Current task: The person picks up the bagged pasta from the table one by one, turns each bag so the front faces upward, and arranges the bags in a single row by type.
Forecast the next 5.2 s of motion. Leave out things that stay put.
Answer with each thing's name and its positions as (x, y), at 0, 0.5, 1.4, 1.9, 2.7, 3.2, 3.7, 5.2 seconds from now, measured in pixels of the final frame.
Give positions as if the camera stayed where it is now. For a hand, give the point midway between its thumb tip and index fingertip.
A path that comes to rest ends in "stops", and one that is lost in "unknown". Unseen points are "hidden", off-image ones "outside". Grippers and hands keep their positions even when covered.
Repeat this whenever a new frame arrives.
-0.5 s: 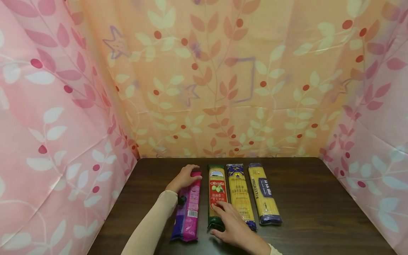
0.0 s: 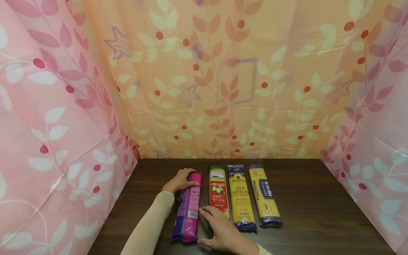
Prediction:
pink and purple spaghetti bag: (189, 206) (189, 206) (190, 206) (190, 206) (190, 205) (192, 203) (196, 197) (203, 187)
left hand: (196, 178) (196, 179) (196, 180) (196, 181) (195, 177) (197, 172) (196, 166) (197, 156)
right hand: (196, 226) (193, 228) (191, 229) (191, 229) (190, 225) (190, 220) (195, 214) (205, 206)

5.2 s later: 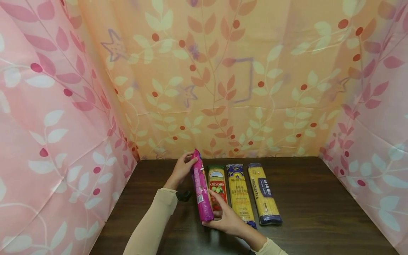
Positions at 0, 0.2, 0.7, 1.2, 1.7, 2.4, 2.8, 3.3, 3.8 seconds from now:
pink and purple spaghetti bag: (201, 186) (202, 188) (202, 190) (201, 192) (199, 194) (195, 196) stops
left hand: (196, 156) (197, 157) (197, 157) (195, 159) (192, 162) (190, 166) stops
right hand: (204, 205) (205, 205) (204, 207) (201, 209) (198, 212) (192, 214) (190, 213) stops

